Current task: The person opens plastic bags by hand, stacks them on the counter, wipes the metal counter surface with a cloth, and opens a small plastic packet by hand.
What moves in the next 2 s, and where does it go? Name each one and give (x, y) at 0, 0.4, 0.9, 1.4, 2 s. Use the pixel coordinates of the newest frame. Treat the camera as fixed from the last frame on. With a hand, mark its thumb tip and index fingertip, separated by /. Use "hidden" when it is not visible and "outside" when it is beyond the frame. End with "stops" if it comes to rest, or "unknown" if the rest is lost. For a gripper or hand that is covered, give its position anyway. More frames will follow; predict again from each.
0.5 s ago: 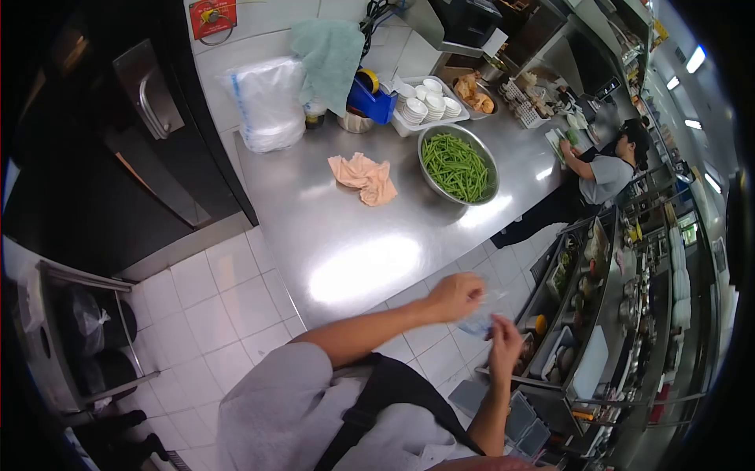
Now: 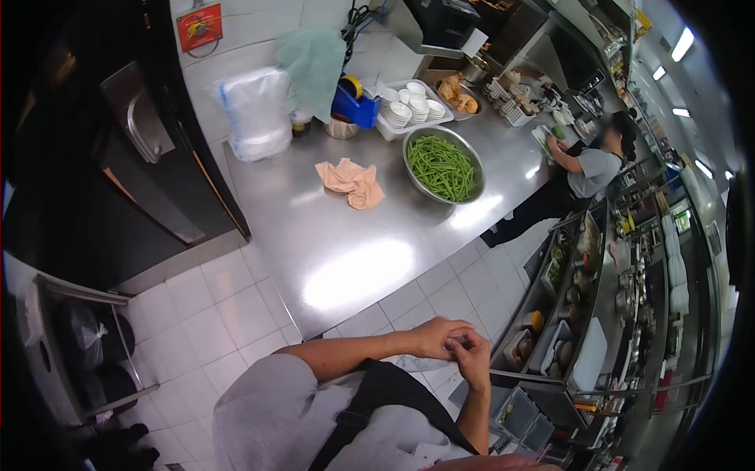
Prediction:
small clear plastic bag: (448, 359) (447, 354) (471, 361) (489, 377) (487, 365)
left hand: (456, 350)/(472, 330) (447, 310)/(456, 308) (482, 336)/(486, 332) (511, 361)/(509, 359) (483, 365)/(479, 365)
right hand: (449, 341)/(450, 335) (465, 347)/(477, 329) (477, 370)/(475, 345) (479, 380)/(478, 363) (484, 371)/(481, 365)

